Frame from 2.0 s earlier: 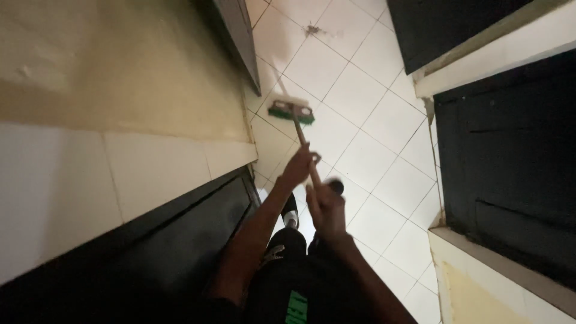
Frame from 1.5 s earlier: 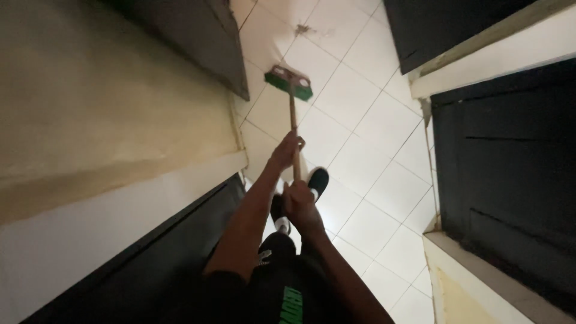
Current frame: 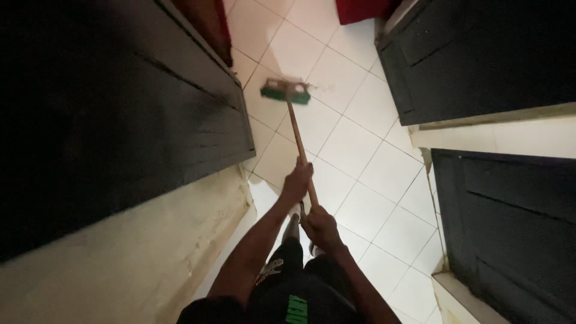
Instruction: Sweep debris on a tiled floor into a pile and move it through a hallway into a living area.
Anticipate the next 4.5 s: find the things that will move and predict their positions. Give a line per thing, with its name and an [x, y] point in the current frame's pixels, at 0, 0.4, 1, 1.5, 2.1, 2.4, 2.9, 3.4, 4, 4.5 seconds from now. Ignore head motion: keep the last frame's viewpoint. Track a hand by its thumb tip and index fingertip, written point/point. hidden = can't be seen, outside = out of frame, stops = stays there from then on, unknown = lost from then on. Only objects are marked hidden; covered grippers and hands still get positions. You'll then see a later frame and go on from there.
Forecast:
green-bristled broom with wooden handle: [297, 133] [306, 100] [331, 132] [386, 123] [372, 107] [396, 92] [391, 90] [386, 109] [320, 28] [363, 72]
small pile of dust and debris: [307, 86] [307, 76] [307, 62] [307, 62] [307, 62] [321, 63] [285, 10] stops
left hand: [311, 175]/[311, 173] [322, 131]/[321, 130] [348, 158]/[343, 161] [416, 158]/[410, 153] [388, 143]/[385, 129] [402, 118]/[401, 116] [402, 127]/[395, 114] [403, 148]/[397, 142] [332, 64]/[333, 60] [392, 116]/[389, 113]
right hand: [301, 219]/[310, 226] [319, 166]/[327, 176] [357, 185]/[360, 196] [451, 191]/[454, 203] [417, 171]/[420, 178] [449, 144]/[441, 142] [436, 148]/[439, 157] [425, 176]/[429, 184] [343, 59]/[346, 75] [412, 127]/[415, 145]

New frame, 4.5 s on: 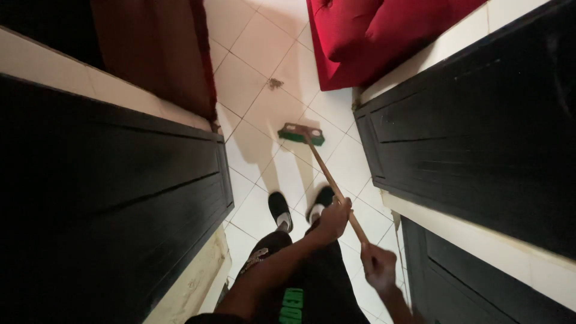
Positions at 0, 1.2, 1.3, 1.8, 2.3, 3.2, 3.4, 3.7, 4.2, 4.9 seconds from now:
green-bristled broom with wooden handle: [327, 173] [322, 116] [314, 122] [269, 84] [227, 104] [229, 89] [244, 111] [242, 95] [242, 74] [246, 56]
left hand: [351, 209]/[349, 204] [339, 159]/[338, 147] [330, 161]/[330, 153] [291, 119]/[289, 117] [258, 131]/[252, 130] [268, 120]/[263, 117] [279, 151]/[275, 145] [276, 130]/[271, 127] [270, 105]/[265, 105] [271, 90]/[266, 82]
right hand: [361, 245]/[364, 259] [366, 170]/[381, 182] [349, 179]/[361, 189] [289, 132]/[299, 146] [236, 145]/[243, 162] [244, 112]/[247, 130] [252, 150]/[256, 165] [250, 121]/[255, 139] [240, 91]/[244, 106] [237, 77]/[248, 92]

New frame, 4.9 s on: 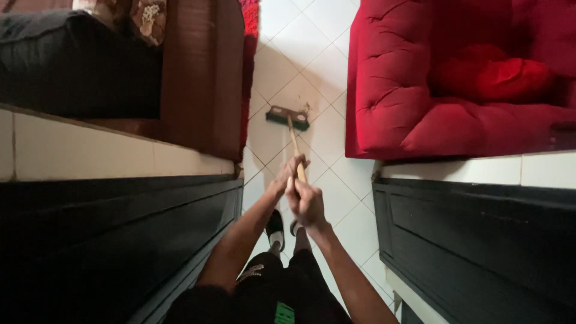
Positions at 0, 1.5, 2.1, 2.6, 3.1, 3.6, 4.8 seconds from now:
green-bristled broom with wooden handle: [295, 144] [311, 141] [313, 124] [342, 165] [344, 154] [350, 138] [337, 135]
small pile of dust and debris: [305, 107] [305, 107] [305, 107] [305, 107] [305, 107] [305, 107] [303, 68]
left hand: [308, 166]/[304, 158] [325, 177]/[320, 170] [322, 165]/[319, 158] [360, 213]/[357, 202] [358, 203]/[355, 196] [354, 175]/[354, 167] [349, 194]/[359, 179]
right hand: [289, 181]/[295, 193] [311, 202]/[318, 218] [313, 182]/[317, 191] [362, 247]/[369, 264] [349, 230]/[357, 244] [351, 186]/[355, 195] [364, 199]/[361, 202]

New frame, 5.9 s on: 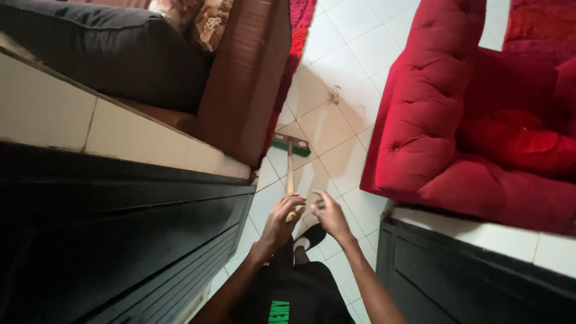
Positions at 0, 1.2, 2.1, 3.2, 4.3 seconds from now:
green-bristled broom with wooden handle: [291, 171] [272, 91] [293, 59] [325, 62] [341, 59]
small pile of dust and debris: [334, 95] [334, 95] [331, 88] hidden [354, 42]
left hand: [305, 213]/[305, 206] [248, 117]/[246, 131] [284, 73]/[280, 86] [328, 88]/[323, 101] [359, 88]/[348, 98]
right hand: [312, 204]/[314, 192] [248, 114]/[257, 121] [275, 82]/[282, 87] [309, 94]/[319, 96] [323, 95]/[336, 96]

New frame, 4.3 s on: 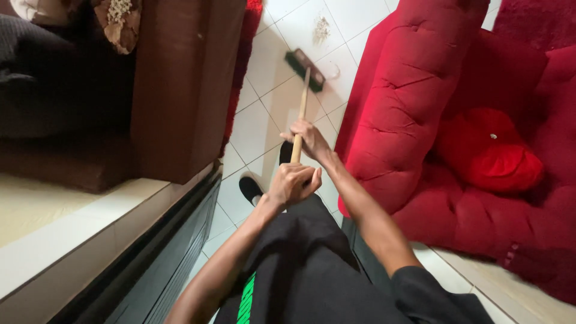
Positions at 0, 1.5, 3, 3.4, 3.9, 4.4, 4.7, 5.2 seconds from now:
green-bristled broom with wooden handle: [303, 104] [349, 69] [351, 58] [323, 75] [326, 44] [356, 22] outside outside
small pile of dust and debris: [321, 30] [321, 30] [321, 30] [321, 30] outside outside stops
left hand: [320, 170]/[308, 182] [394, 175]/[378, 173] [370, 147]/[352, 149] [329, 166]/[314, 171] [331, 136]/[314, 141] [358, 108]/[342, 114] [396, 64]/[378, 72] [367, 26]/[358, 36]
right hand: [283, 135]/[299, 136] [343, 120]/[334, 111] [340, 99]/[340, 87] [313, 122]/[306, 119] [309, 89]/[307, 88] [340, 69]/[334, 70] [363, 22]/[357, 29] [310, 25]/[313, 30]

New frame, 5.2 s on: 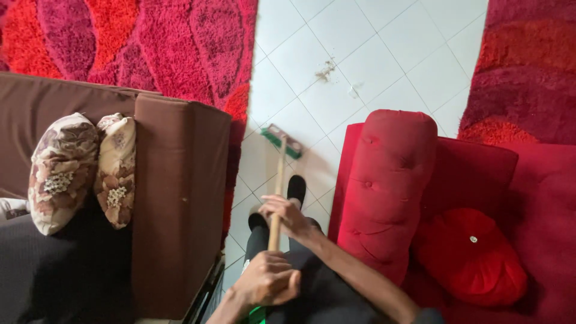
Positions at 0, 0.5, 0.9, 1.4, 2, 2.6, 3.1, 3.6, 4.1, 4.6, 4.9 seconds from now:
green-bristled broom with wooden handle: [280, 178] [234, 144] [236, 101] [246, 78] [388, 50] [364, 32] outside outside outside [327, 30] [356, 29]
left hand: [296, 274]/[289, 282] [202, 193]/[204, 211] [196, 137]/[197, 152] [213, 115]/[206, 129] [313, 30]/[313, 53] outside outside [268, 16]/[288, 42] [286, 39]/[304, 57] [240, 51]/[256, 77] [265, 61]/[279, 86]
right hand: [266, 216]/[269, 217] [220, 171]/[224, 172] [222, 125]/[229, 128] [251, 98]/[252, 97] [369, 72]/[368, 71] [333, 51]/[339, 57] [326, 21]/[327, 24] [298, 31]/[305, 33] [333, 36]/[336, 37] [305, 65]/[306, 64] [329, 61]/[338, 65]

